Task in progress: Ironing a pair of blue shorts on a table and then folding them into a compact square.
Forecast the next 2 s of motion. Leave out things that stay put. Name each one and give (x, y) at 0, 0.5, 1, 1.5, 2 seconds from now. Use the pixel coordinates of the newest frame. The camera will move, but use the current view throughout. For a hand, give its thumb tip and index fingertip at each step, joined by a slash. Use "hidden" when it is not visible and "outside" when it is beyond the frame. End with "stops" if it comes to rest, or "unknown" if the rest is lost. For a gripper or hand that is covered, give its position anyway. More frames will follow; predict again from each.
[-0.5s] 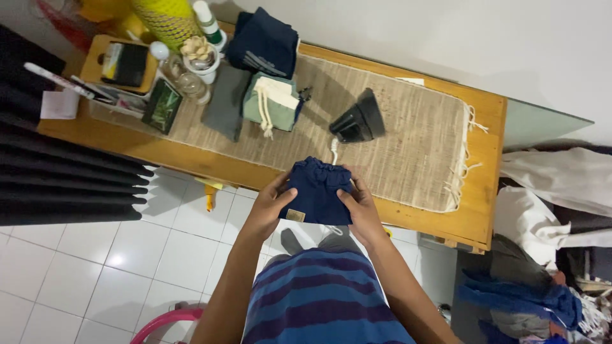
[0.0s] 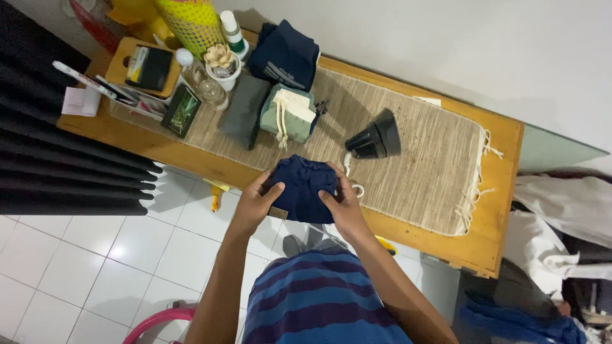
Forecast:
folded navy blue shorts: (302, 189) (302, 141) (288, 59) (291, 55) (288, 41)
left hand: (282, 184)/(283, 167) (279, 136)/(276, 122) (271, 52)/(269, 35) (276, 46)/(274, 33) (284, 52)/(279, 28)
right hand: (319, 193)/(327, 164) (318, 145)/(326, 120) (307, 69)/(317, 48) (307, 70)/(319, 54) (311, 70)/(326, 51)

